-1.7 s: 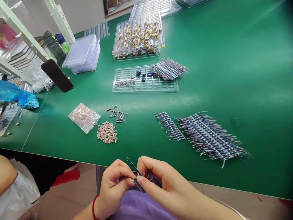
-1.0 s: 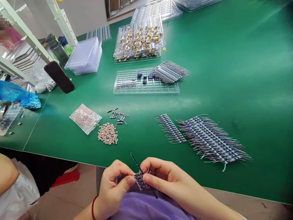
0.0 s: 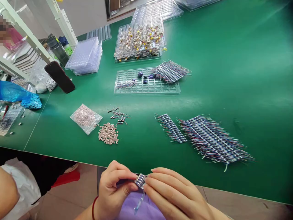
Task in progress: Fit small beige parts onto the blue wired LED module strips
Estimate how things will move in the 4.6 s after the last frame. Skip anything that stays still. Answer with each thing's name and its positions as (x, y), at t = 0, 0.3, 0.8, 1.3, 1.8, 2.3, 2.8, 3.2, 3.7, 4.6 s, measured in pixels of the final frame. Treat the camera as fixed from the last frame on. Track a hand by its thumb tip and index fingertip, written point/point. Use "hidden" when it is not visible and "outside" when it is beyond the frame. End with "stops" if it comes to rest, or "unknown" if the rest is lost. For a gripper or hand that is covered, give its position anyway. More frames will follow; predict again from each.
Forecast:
small blue wired LED module strip: (141, 182) (140, 177) (141, 176) (133, 136) (122, 122) (120, 126) (119, 126) (121, 123) (120, 125) (120, 126)
left hand: (137, 187)/(138, 179) (136, 182)/(137, 180) (137, 173)/(135, 175) (120, 114)/(122, 116) (112, 124)/(113, 126) (113, 125)/(114, 128) (112, 126)/(113, 130) (114, 128)/(118, 128) (112, 130)/(114, 132) (103, 117)/(106, 122)
right hand: (161, 200)/(142, 194) (145, 179)/(144, 184) (139, 176)/(143, 178) (129, 134)/(135, 138) (117, 119)/(126, 124) (117, 126)/(122, 130) (115, 126)/(123, 129) (117, 123)/(124, 127) (119, 126)/(123, 128) (120, 128)/(123, 131)

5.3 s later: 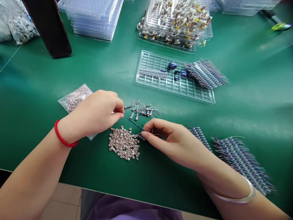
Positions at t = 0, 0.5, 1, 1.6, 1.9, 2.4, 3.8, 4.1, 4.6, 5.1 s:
small blue wired LED module strip: (141, 131) (140, 131) (141, 131) (141, 131) (140, 132) (139, 134) (143, 127) (146, 128) (144, 120) (146, 120)
left hand: (118, 112)/(119, 119) (120, 112)/(118, 119) (121, 112)/(117, 119) (122, 112)/(118, 119) (121, 111)/(118, 119) (121, 112)/(118, 118) (139, 130)/(140, 132) (138, 130)/(142, 132) (128, 112)/(129, 113) (126, 129)/(128, 133)
right hand: (142, 133)/(145, 138) (143, 133)/(146, 138) (143, 133)/(145, 138) (145, 134)/(147, 140) (146, 134)/(147, 141) (145, 135)/(144, 143) (145, 131)/(147, 131) (149, 132)/(148, 132) (143, 123)/(147, 125) (144, 123)/(147, 125)

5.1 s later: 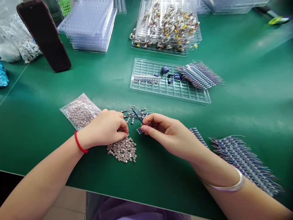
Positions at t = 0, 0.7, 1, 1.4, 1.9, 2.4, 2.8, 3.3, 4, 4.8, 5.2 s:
small blue wired LED module strip: (141, 125) (138, 128) (136, 129) (133, 130) stops
left hand: (124, 133)/(126, 137) (123, 132)/(130, 135) (124, 131)/(131, 136) (117, 117)/(122, 119) (113, 112)/(118, 114) (114, 112)/(118, 114) stops
right hand: (139, 127)/(143, 129) (139, 130)/(141, 134) (140, 131)/(140, 137) (138, 131)/(137, 137) stops

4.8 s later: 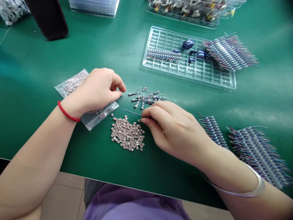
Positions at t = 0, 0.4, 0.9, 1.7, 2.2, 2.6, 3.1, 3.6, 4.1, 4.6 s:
small blue wired LED module strip: (139, 116) (139, 115) (139, 117) (137, 118) (163, 118) (162, 120) (164, 121) (163, 124) (164, 123) (164, 121)
left hand: (119, 93)/(123, 95) (120, 94)/(123, 95) (119, 94)/(123, 95) (119, 94)/(124, 95) (149, 131)/(148, 124) (158, 133)/(152, 134) (161, 134)/(153, 134) (164, 136)/(151, 136) (165, 136)/(152, 136) (166, 134)/(155, 134)
right hand: (146, 117)/(144, 125) (147, 117)/(144, 124) (146, 117)/(143, 125) (145, 117)/(142, 126) (160, 117)/(164, 126) (164, 116)/(167, 127) (169, 117)/(172, 128) (165, 120)/(165, 127) (169, 116)/(167, 127) (170, 117)/(165, 126)

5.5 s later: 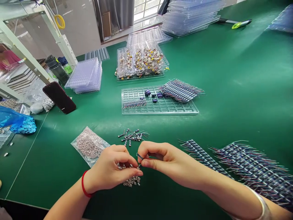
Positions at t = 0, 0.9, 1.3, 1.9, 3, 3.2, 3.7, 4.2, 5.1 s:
small blue wired LED module strip: (140, 162) (140, 157) (141, 157) outside outside outside outside outside outside
left hand: (145, 172)/(138, 173) (139, 162)/(136, 160) (141, 165)/(137, 161) outside outside outside outside outside outside
right hand: (139, 161)/(144, 166) (138, 156)/(144, 160) (139, 156)/(145, 161) outside outside outside outside outside outside

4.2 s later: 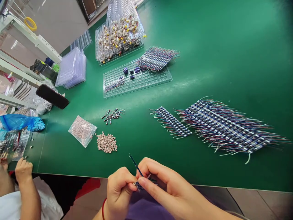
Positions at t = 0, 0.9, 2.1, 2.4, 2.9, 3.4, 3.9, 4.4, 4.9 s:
small blue wired LED module strip: (139, 178) (139, 183) (137, 183) (138, 180) (137, 177) (140, 178) (131, 144) (113, 130) (128, 137)
left hand: (133, 186)/(136, 193) (137, 187)/(137, 199) (139, 193)/(138, 201) (131, 185)/(136, 193) (132, 181)/(135, 190) (134, 175)/(138, 183) (111, 130)/(113, 129) (114, 150)/(115, 144) (117, 159)/(120, 150)
right hand: (139, 176)/(146, 187) (142, 179)/(150, 193) (141, 185)/(147, 197) (134, 178)/(144, 185) (133, 179)/(141, 180) (138, 176)/(139, 173) (127, 144)/(137, 147) (109, 131)/(120, 133) (125, 137)/(131, 141)

